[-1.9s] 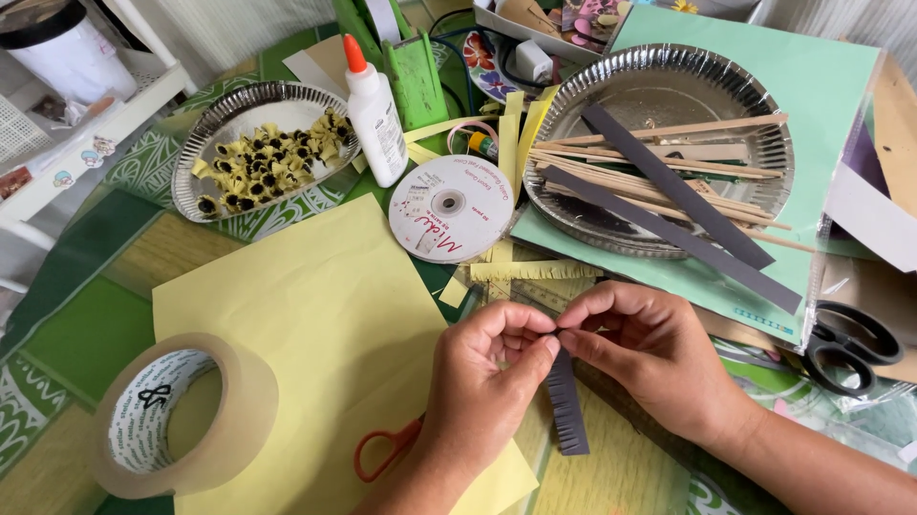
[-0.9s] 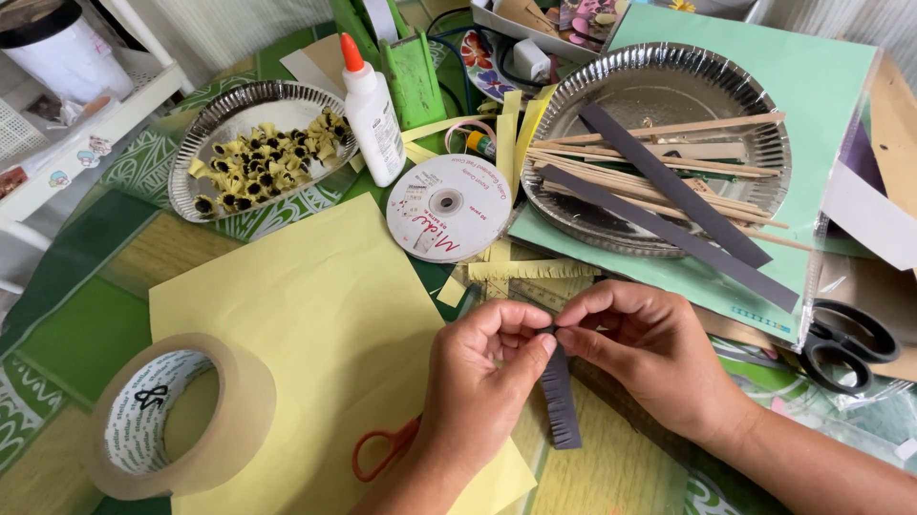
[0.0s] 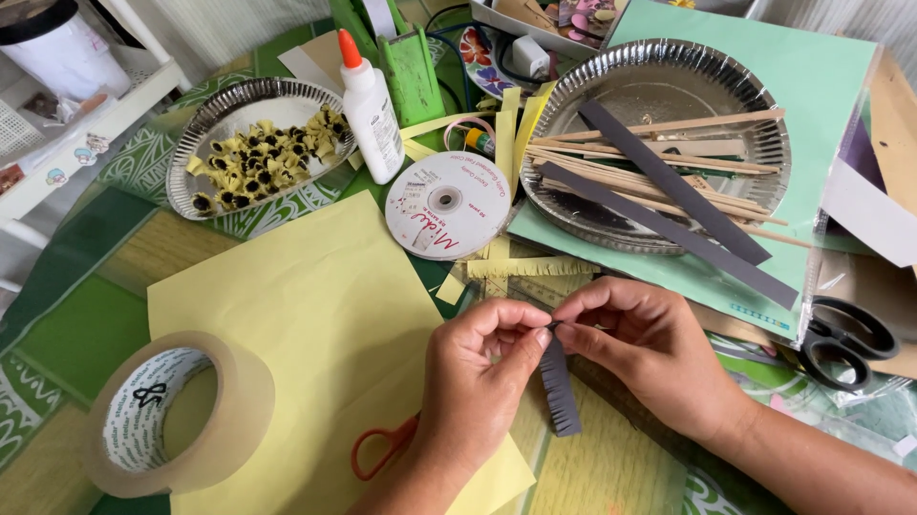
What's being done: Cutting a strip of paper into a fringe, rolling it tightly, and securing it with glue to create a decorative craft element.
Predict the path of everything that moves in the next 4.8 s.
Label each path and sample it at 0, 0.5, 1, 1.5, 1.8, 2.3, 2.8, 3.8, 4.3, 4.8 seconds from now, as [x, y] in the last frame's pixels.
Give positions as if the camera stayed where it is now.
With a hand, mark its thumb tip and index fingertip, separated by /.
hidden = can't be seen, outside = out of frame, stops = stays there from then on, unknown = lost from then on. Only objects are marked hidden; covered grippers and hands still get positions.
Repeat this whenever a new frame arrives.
dark gray fringed paper strip: [557, 379] [559, 378] [547, 421] [546, 437] [583, 384] [587, 388] [586, 372] [565, 382] [579, 381] [577, 375]
left hand: [545, 331]/[548, 323] [549, 334]/[547, 318] [568, 380]/[553, 294] [579, 399]/[572, 299] [577, 390]/[570, 292] [579, 391]/[570, 296] [585, 378]/[561, 292] [566, 335]/[561, 325] [568, 339]/[565, 329] [563, 338]/[553, 315]
right hand: [561, 333]/[553, 321] [563, 335]/[560, 322] [596, 425]/[542, 346] [594, 429]/[555, 392] [596, 409]/[567, 378] [591, 413]/[559, 382] [580, 387]/[558, 375] [576, 339]/[566, 323] [579, 342]/[570, 328] [575, 337]/[565, 321]

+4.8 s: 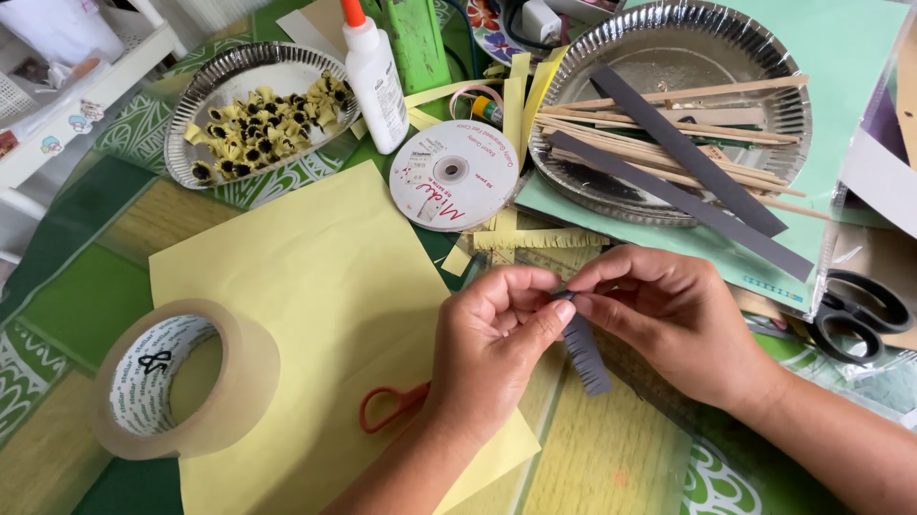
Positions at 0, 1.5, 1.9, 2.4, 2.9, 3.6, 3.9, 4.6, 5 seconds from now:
dark gray fringed paper strip: [582, 343] [582, 338] [582, 340] [581, 336] [576, 336] [577, 333] [578, 333] [576, 327] [578, 325]

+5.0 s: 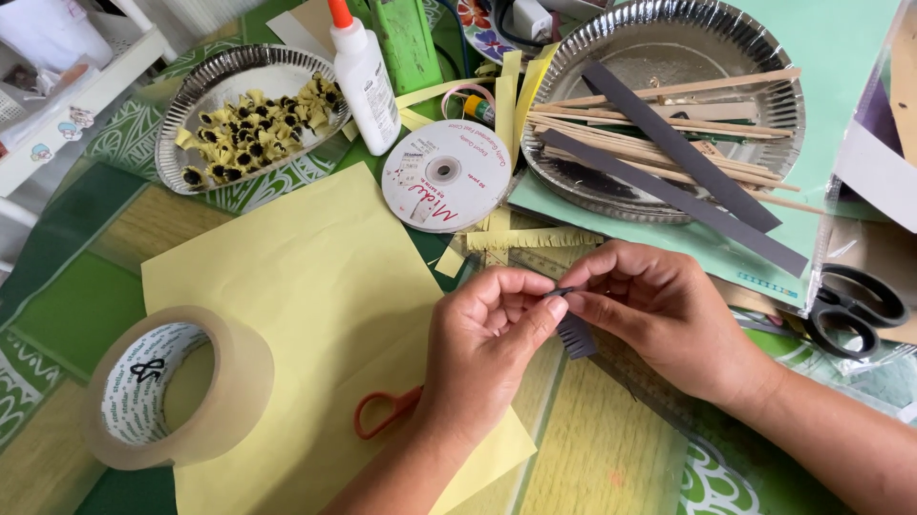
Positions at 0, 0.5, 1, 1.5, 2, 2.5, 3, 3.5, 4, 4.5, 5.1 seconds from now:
dark gray fringed paper strip: [572, 326] [570, 327] [567, 327] [567, 325] [565, 324] [567, 322] [566, 317] [563, 310] [556, 306] [560, 300] [559, 299]

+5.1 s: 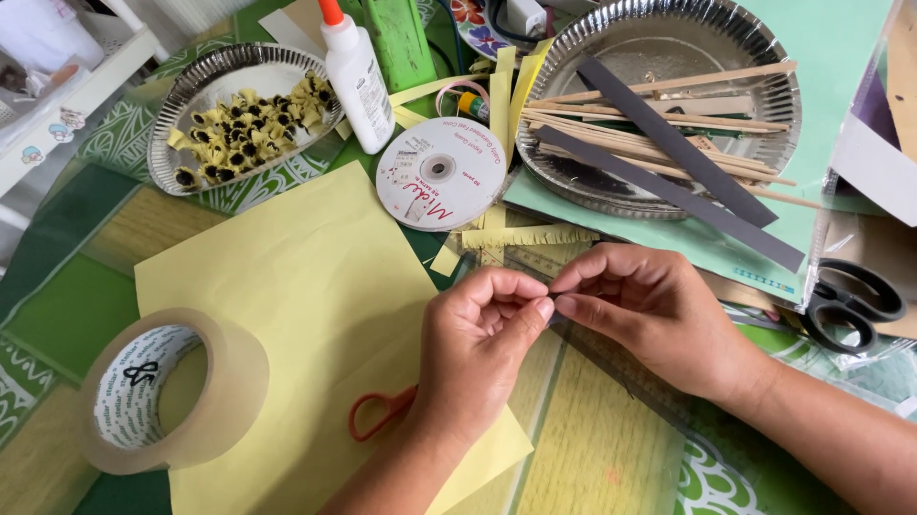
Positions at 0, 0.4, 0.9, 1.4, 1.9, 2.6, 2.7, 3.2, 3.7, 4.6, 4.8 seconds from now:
dark gray fringed paper strip: [553, 298] [554, 297] [549, 296] [554, 294] [549, 295] [550, 295] [549, 294] [548, 287] [562, 298] [601, 307] [726, 370]
left hand: [550, 303]/[545, 296] [554, 305]/[549, 296] [557, 307]/[552, 289] [553, 304]/[548, 296] [555, 305]/[550, 291] [554, 307]/[547, 288] [551, 304]/[549, 288] [533, 296]/[542, 277] [552, 308]/[552, 295] [604, 317]/[603, 303] [709, 376]/[701, 384]
right hand: [562, 307]/[552, 295] [565, 306]/[557, 296] [567, 305]/[557, 292] [562, 308]/[554, 291] [564, 306]/[555, 296] [564, 304]/[559, 290] [563, 306]/[558, 293] [566, 301]/[554, 284] [569, 314]/[565, 288] [689, 302]/[677, 169] outside/[689, 117]

